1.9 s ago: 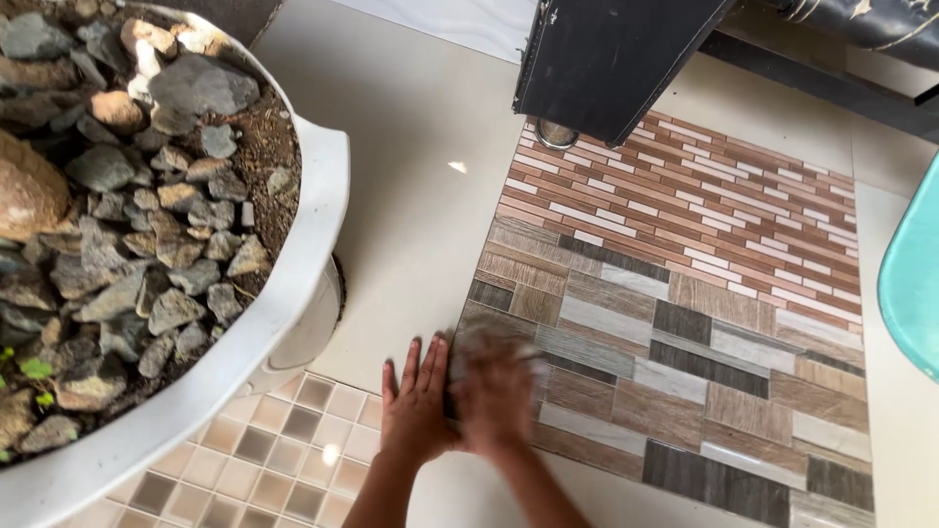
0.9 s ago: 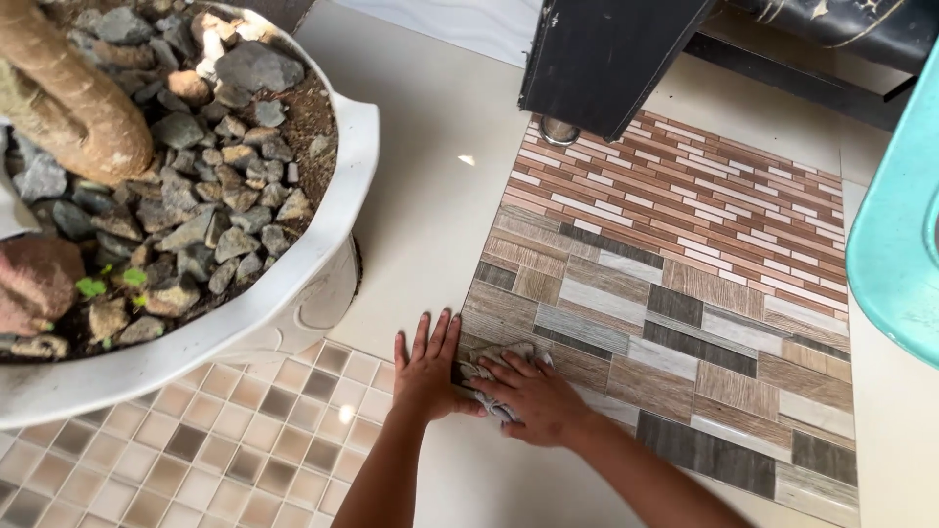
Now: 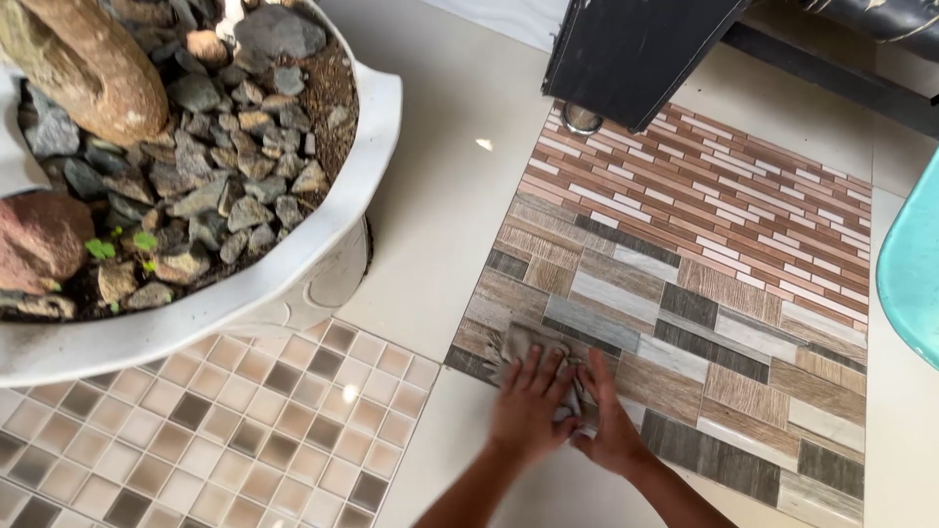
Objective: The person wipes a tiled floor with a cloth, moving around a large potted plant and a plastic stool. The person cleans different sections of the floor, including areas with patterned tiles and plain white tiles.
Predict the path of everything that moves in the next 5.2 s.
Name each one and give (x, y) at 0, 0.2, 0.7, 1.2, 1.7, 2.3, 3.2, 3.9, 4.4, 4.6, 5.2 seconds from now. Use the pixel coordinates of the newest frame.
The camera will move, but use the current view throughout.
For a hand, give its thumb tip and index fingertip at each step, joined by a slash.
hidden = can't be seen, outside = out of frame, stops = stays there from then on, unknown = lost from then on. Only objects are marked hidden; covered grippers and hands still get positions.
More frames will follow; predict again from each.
gray cleaning cloth: (543, 367) (479, 330) (543, 409) (386, 354) (372, 365) (393, 357) (589, 311) (570, 340) (700, 354) (592, 349) (650, 368)
left hand: (582, 422)/(578, 364) (512, 345)/(500, 309) (574, 467)/(585, 425) (430, 370)/(413, 332) (419, 384)/(415, 360) (449, 371)/(429, 331) (495, 478)/(466, 361) (493, 478)/(468, 360) (473, 427)/(484, 342) (504, 415)/(526, 337) (568, 473)/(579, 361)
right hand: (570, 438)/(597, 350) (585, 438)/(608, 345) (598, 483)/(600, 397) (590, 487)/(582, 406) (547, 455)/(549, 395) (560, 447)/(553, 395) (554, 321)/(575, 283) (539, 371)/(552, 333) (660, 351)/(704, 323) (555, 384)/(565, 342) (617, 393)/(622, 355)

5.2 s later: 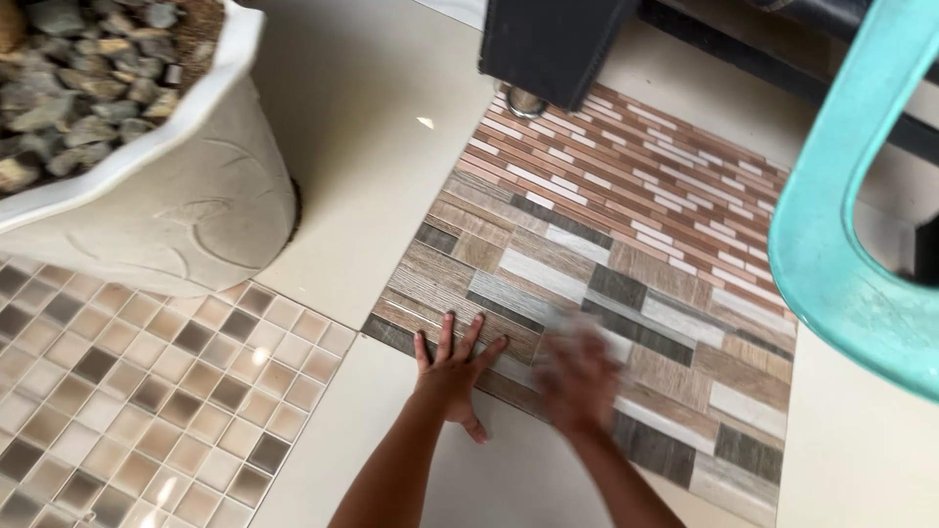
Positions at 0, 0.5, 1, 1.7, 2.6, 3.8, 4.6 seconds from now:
gray cleaning cloth: (575, 349) (746, 443) (626, 412) (624, 425) (726, 373) (572, 284) (606, 345)
left hand: (478, 446)/(502, 338) (482, 445)/(502, 336) (483, 448)/(502, 336) (544, 406)/(536, 333) (557, 310)/(554, 258) (545, 295)/(538, 250) (539, 288)/(534, 263)
right hand: (541, 373)/(550, 335) (705, 438)/(724, 412) (589, 435)/(590, 398) (591, 449)/(600, 413) (703, 361)/(697, 356) (534, 310)/(546, 270) (576, 366)/(581, 328)

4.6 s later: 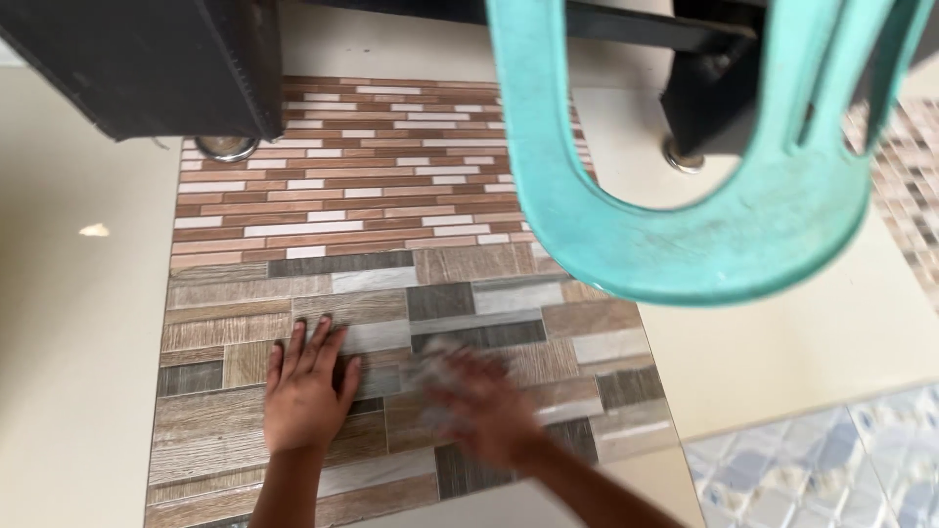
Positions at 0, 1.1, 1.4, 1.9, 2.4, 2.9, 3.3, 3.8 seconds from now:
gray cleaning cloth: (455, 378) (534, 382) (594, 381) (523, 439) (522, 404) (635, 376) (585, 418) (576, 451)
left hand: (356, 358)/(339, 328) (427, 477)/(343, 393) (430, 487)/(346, 394) (434, 494)/(348, 396) (434, 491)/(348, 394) (433, 491)/(348, 393) (425, 486)/(413, 384) (490, 463)/(450, 381)
right hand: (437, 421)/(421, 378) (502, 429)/(504, 381) (565, 422)/(574, 371) (516, 493)/(503, 446) (501, 457)/(502, 399) (602, 393)/(624, 354) (565, 452)/(556, 404) (562, 514)/(554, 450)

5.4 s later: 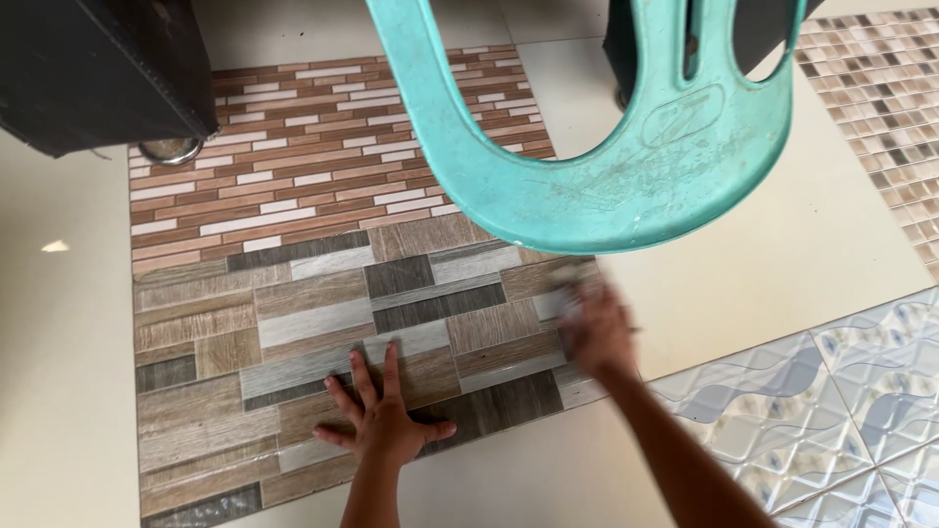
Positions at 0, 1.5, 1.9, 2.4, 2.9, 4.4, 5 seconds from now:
gray cleaning cloth: (584, 298) (462, 265) (490, 323) (526, 336) (574, 306) (359, 337) (362, 305)
left hand: (456, 433)/(390, 344) (458, 434)/(370, 349) (458, 435)/(369, 348) (460, 433)/(369, 347) (458, 434)/(368, 349) (403, 408)/(316, 373) (285, 315)/(242, 283)
right hand: (560, 310)/(582, 277) (441, 298)/(442, 259) (478, 354)/(467, 328) (525, 356)/(505, 323) (576, 332)/(570, 293) (375, 356)/(338, 334) (359, 343)/(333, 311)

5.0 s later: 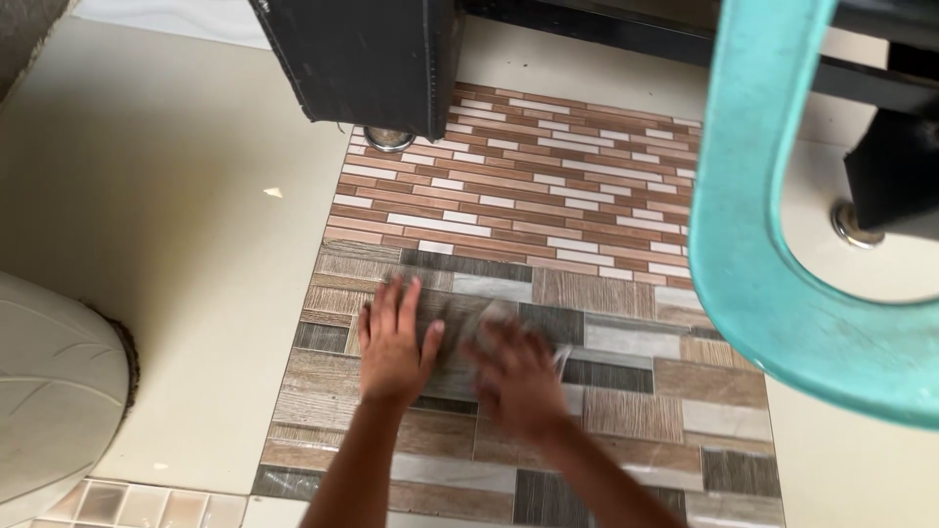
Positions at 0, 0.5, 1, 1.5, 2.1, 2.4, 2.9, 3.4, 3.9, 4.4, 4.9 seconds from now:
gray cleaning cloth: (506, 340) (513, 283) (527, 243) (549, 228) (514, 211) (520, 242) (461, 240) (416, 240) (423, 225) (457, 199) (539, 188)
right hand: (489, 376)/(478, 335) (491, 315)/(489, 285) (502, 264)/(497, 238) (517, 243)/(522, 217) (490, 233)/(489, 206) (506, 259)/(495, 229) (460, 260)/(440, 240) (412, 271)/(396, 255) (421, 255)/(408, 232) (445, 230)/(441, 193) (508, 200)/(528, 172)

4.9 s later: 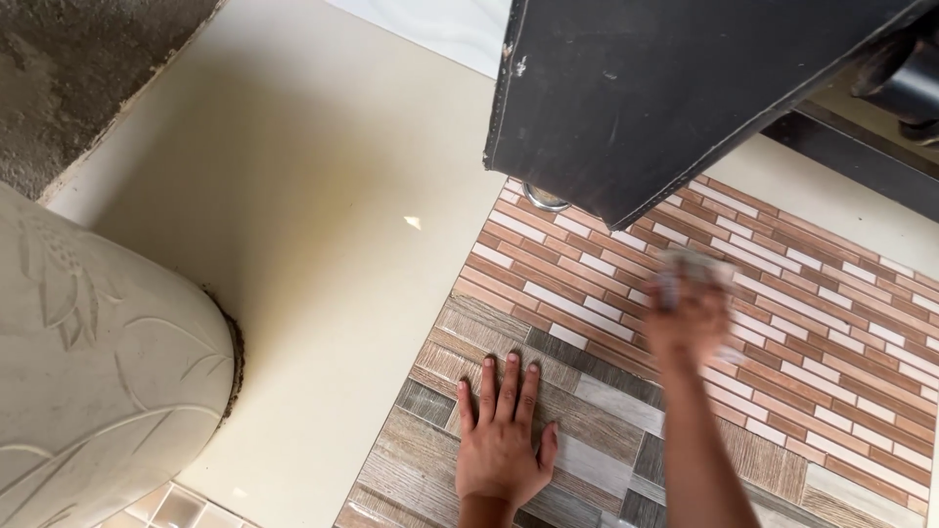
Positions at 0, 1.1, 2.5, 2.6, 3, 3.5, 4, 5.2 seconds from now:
gray cleaning cloth: (693, 290) (724, 353) (388, 424) (378, 366) (371, 375) (263, 467) (383, 527) outside
left hand: (549, 421)/(529, 363) (562, 434)/(532, 365) (417, 467)/(421, 411) (413, 417)/(411, 366) (408, 408)/(401, 359) (324, 505)/(312, 445) outside outside
right hand: (651, 290)/(683, 266) (681, 353)/(706, 325) (551, 452)/(561, 420) (550, 451)/(560, 419) (549, 450)/(561, 418) (541, 450)/(559, 415) (556, 502)/(561, 456) outside

